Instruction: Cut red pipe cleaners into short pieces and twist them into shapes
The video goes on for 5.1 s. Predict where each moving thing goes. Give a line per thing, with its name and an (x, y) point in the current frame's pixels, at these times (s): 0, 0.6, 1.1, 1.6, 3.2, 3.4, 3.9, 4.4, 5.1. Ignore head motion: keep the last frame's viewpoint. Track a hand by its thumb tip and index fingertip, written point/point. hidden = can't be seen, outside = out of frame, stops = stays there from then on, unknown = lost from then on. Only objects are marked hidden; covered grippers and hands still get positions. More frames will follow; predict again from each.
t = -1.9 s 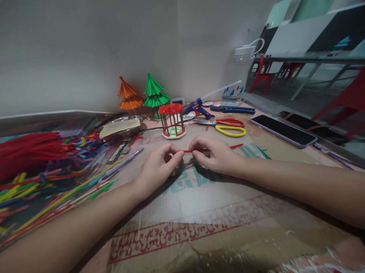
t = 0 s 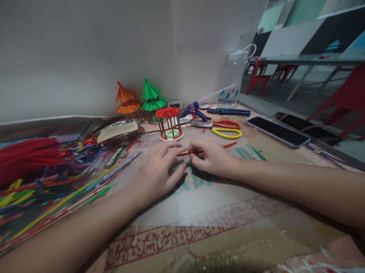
scissors with red and yellow handles: (218, 127) (218, 127) (218, 127) (221, 128) (200, 157) (200, 152) (204, 154) (198, 165) (209, 147)
long red pipe cleaner: (203, 151) (234, 148) (194, 141) (189, 129) (190, 131) (171, 147) stops
small bunch of short red pipe cleaner pieces: hidden hidden hidden hidden hidden (169, 138) (153, 136) (144, 135) (184, 163)
left hand: (183, 164)/(185, 149) (195, 177)/(198, 158) (182, 151)/(180, 158) (172, 144)/(173, 149) (173, 147)/(174, 152) (170, 143)/(169, 152) (136, 139)/(141, 140) (145, 137)/(147, 141) (187, 156)/(188, 156)
right hand: (192, 158)/(192, 158) (192, 152)/(194, 154) (197, 132)/(189, 127) (219, 132)/(210, 125) (184, 174)/(187, 159) (186, 166)/(189, 157) (206, 158)/(198, 152) (204, 164)/(196, 160) (185, 172)/(175, 152)

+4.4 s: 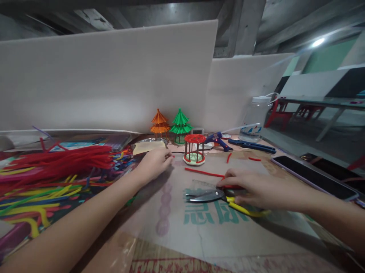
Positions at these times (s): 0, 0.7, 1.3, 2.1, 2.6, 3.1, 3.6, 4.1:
scissors with red and yellow handles: (225, 196) (241, 180) stops
small bunch of short red pipe cleaner pieces: (172, 155) (211, 191) (212, 193) (212, 190) (213, 183) stops
left hand: (173, 158)/(173, 161) (216, 184)/(215, 184) (214, 187)/(210, 195) (214, 186)/(217, 192) (215, 191)/(214, 197) (215, 187)/(210, 194) (215, 191)/(213, 197) (215, 189)/(213, 196)
right hand: (230, 197)/(221, 190) (211, 201)/(202, 178) (212, 201)/(203, 180) (210, 201)/(201, 177) (210, 200)/(203, 173) (209, 201)/(201, 175) stops

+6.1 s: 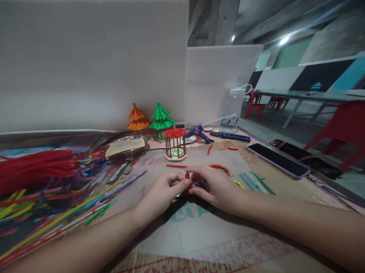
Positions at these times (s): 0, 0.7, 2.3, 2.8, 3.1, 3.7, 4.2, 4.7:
scissors with red and yellow handles: (219, 170) (219, 170) (219, 170) (214, 175) (209, 179) (202, 185) (208, 170) (197, 181)
small bunch of short red pipe cleaner pieces: (187, 176) (186, 176) (187, 173) (172, 162) (173, 161) (189, 172) (191, 177) (180, 168)
left hand: (193, 180)/(187, 189) (192, 179)/(187, 185) (193, 179)/(188, 186) (178, 163)/(173, 169) (179, 163)/(174, 169) (194, 178)/(190, 187) (196, 185)/(193, 191) (188, 172)/(183, 177)

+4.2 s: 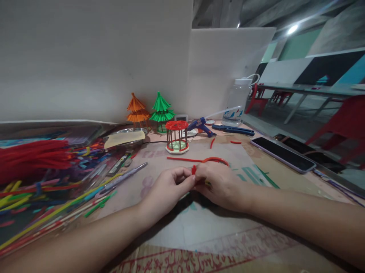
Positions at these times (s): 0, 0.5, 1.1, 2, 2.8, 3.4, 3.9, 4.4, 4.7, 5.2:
scissors with red and yellow handles: (212, 164) (201, 175) (201, 178) (219, 156) (216, 166) (217, 167) (217, 168) (213, 162) (211, 159) (206, 164)
small bunch of short red pipe cleaner pieces: (194, 171) (183, 161) (177, 158) (164, 152) (163, 158) (164, 160) (166, 160) (164, 161) (160, 168) (162, 165)
left hand: (199, 178)/(197, 185) (191, 165)/(186, 170) (186, 162)/(184, 169) (180, 159)/(178, 167) (179, 166)/(179, 170) (178, 167)/(180, 171) (179, 166)/(181, 172) (170, 167)/(167, 175) (160, 169)/(161, 168) (164, 136)/(163, 136)
right hand: (193, 182)/(196, 185) (200, 179)/(200, 170) (212, 179)/(203, 175) (207, 165)/(201, 149) (208, 180)/(200, 168) (207, 181)/(200, 168) (208, 183)/(200, 172) unknown

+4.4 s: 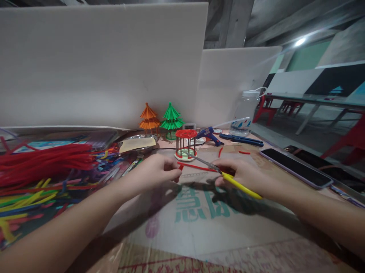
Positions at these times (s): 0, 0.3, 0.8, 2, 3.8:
scissors with red and yellow handles: (221, 171) (219, 168) (216, 172) (219, 170) (242, 166)
small bunch of short red pipe cleaner pieces: (181, 168) (173, 174) (167, 171) stops
left hand: (181, 174)/(177, 182) (170, 175)/(170, 174) (173, 144)/(172, 143) (190, 166)/(188, 169) unknown

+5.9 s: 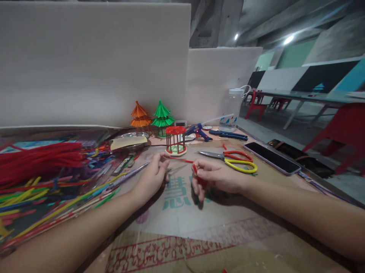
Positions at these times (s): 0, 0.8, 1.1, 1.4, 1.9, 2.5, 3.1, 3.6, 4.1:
short red pipe cleaner piece: (195, 169) (187, 170) (186, 170) (187, 169) stops
left hand: (170, 161)/(170, 158) (184, 173)/(184, 173) (186, 173)/(185, 172) (179, 164)/(177, 172) (180, 168)/(182, 167) (181, 167)/(179, 173) (179, 171)/(178, 171) (181, 167)/(177, 173) (185, 170)/(186, 170)
right hand: (196, 170)/(198, 174) (191, 172)/(188, 172) (192, 171)/(186, 170) (194, 168)/(187, 169) stops

